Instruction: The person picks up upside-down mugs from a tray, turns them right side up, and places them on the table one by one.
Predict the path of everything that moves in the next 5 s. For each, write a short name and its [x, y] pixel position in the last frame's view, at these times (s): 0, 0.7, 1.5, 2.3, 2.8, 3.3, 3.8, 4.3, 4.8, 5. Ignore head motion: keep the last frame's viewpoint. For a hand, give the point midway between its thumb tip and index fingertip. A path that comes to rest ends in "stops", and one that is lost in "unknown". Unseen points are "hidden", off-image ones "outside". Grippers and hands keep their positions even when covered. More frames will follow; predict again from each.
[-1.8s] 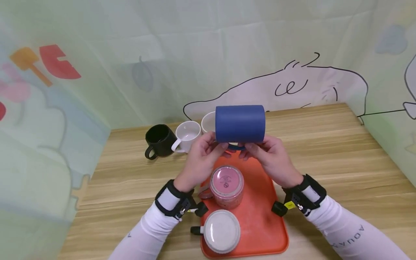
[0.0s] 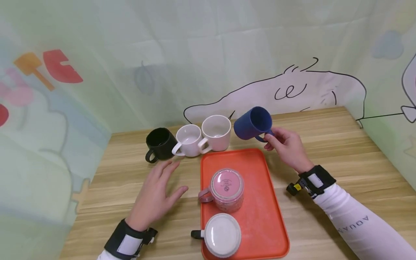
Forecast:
blue mug: [253, 123] [247, 128] [244, 132] stops
left hand: [176, 174] [172, 179] [172, 182] [172, 183] unknown
right hand: [255, 136] [250, 138] [248, 139] [248, 139] [251, 136] [257, 136] [262, 143] [264, 158] [268, 172] [268, 175]

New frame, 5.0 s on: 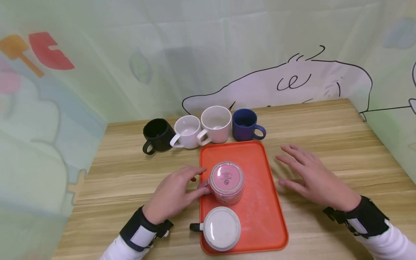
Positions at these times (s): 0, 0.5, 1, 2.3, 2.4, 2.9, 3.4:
pink ghost-pattern mug: [227, 183] [227, 183] [228, 183] [228, 152] [228, 149] [229, 142] [226, 141]
left hand: [201, 180] [204, 185] [206, 183] [200, 156] [201, 154] [203, 150] [208, 152]
right hand: [269, 169] [269, 173] [269, 174] [253, 166] [248, 166] [225, 166] [224, 160]

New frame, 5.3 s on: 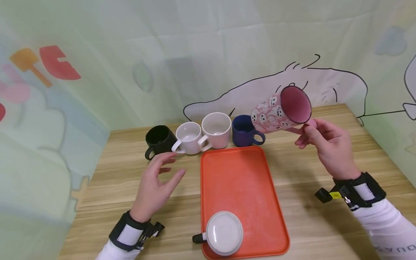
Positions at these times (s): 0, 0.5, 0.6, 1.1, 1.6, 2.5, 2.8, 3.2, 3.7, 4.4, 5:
pink ghost-pattern mug: [281, 110] [289, 109] [289, 110] [286, 114] [282, 120] [277, 124] stops
left hand: [175, 162] [173, 168] [173, 169] [172, 174] [174, 177] [175, 180] [175, 181] stops
right hand: [293, 128] [301, 122] [301, 121] [297, 120] [291, 123] [285, 125] [285, 126] [285, 126] [285, 127] [291, 126] [294, 133]

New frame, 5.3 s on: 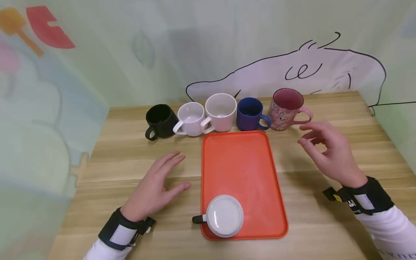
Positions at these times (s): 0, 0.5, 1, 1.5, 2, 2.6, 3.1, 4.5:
white ribbed mug with black handle: [225, 215] [225, 215] [225, 215] [225, 215] [225, 216] [225, 211] [226, 193] [240, 145]
left hand: [181, 170] [191, 194] [198, 217] [199, 222] [201, 223] [201, 215] [198, 198] [223, 160]
right hand: [291, 136] [276, 156] [273, 167] [273, 168] [273, 168] [273, 169] [271, 169] [232, 163]

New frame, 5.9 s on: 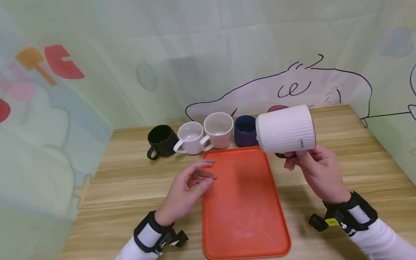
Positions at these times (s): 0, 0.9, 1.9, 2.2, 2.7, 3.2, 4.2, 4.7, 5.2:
white ribbed mug with black handle: [286, 130] [321, 110] [334, 103] [334, 104] [334, 107] [323, 116] [314, 125] stops
left hand: [206, 172] [178, 168] [170, 171] [170, 173] [171, 176] [173, 180] stops
right hand: [283, 150] [319, 129] [334, 123] [336, 121] [338, 121] [330, 127] [321, 133] stops

